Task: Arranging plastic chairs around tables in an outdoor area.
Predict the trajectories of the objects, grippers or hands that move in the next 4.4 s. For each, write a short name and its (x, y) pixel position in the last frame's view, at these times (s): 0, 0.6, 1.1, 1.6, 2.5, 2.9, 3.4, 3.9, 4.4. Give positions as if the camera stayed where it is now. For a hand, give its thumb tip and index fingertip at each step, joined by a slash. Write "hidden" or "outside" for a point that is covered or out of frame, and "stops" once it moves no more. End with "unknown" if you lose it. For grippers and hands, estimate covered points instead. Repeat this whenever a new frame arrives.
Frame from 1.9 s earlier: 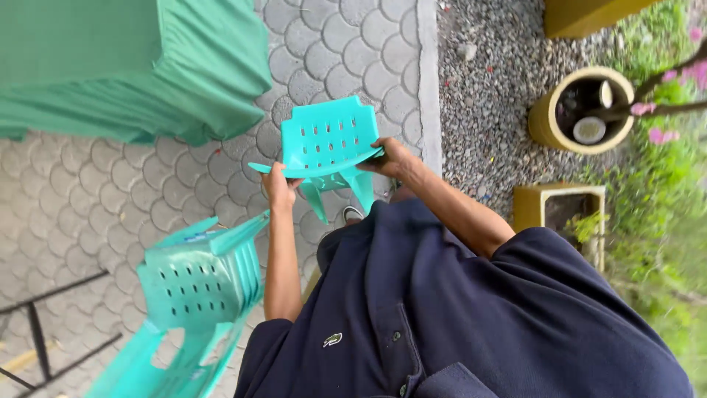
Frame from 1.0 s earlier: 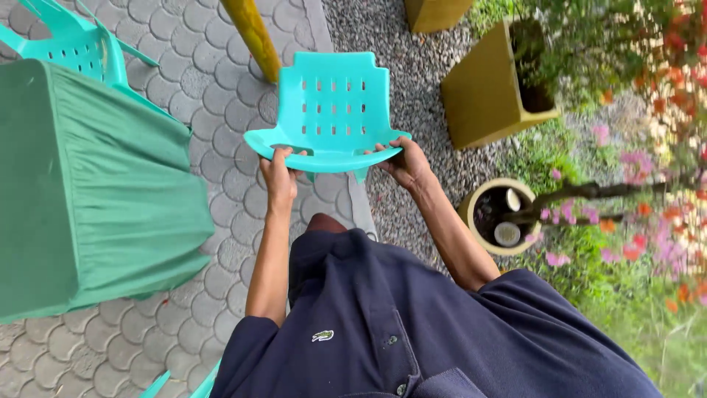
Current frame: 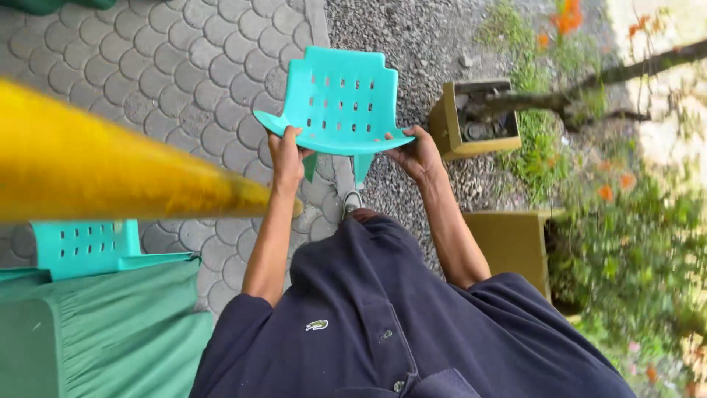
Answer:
turquoise plastic chair: (341, 104) outside outside outside outside outside outside outside outside
left hand: (298, 124)/(285, 119) outside outside outside outside outside outside outside outside
right hand: (410, 130)/(404, 132) outside outside outside outside outside outside outside outside

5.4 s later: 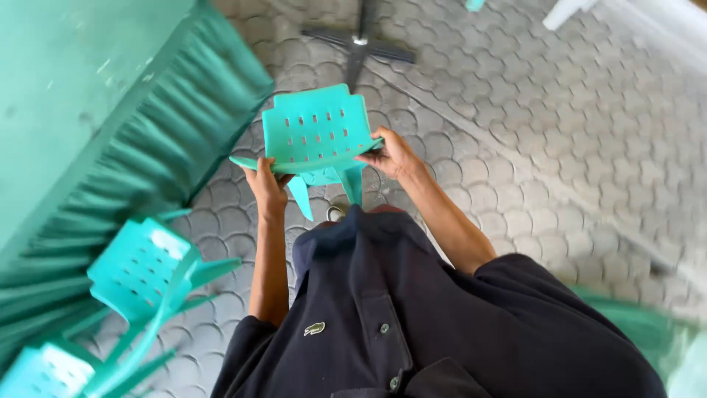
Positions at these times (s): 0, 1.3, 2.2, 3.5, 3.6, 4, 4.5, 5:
turquoise plastic chair: (317, 130) (240, 152) (220, 136) (220, 136) (220, 136) (220, 136) hidden hidden
left hand: (267, 155)/(253, 154) (250, 201)/(253, 209) (260, 194)/(257, 191) outside outside outside outside outside
right hand: (372, 132)/(373, 137) (303, 138)/(308, 138) (299, 141)/(300, 145) outside outside outside outside outside

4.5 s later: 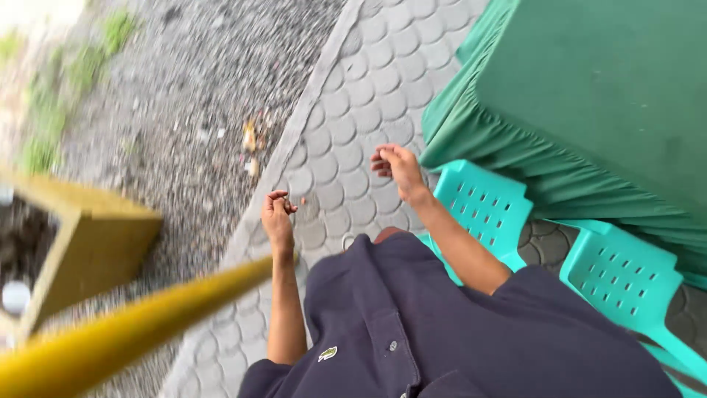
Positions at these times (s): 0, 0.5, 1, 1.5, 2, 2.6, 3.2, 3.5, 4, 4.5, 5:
left hand: (283, 200)/(288, 194) outside outside outside outside outside outside outside outside outside outside
right hand: (385, 150)/(379, 148) (468, 36)/(464, 35) outside outside outside outside outside outside outside outside outside

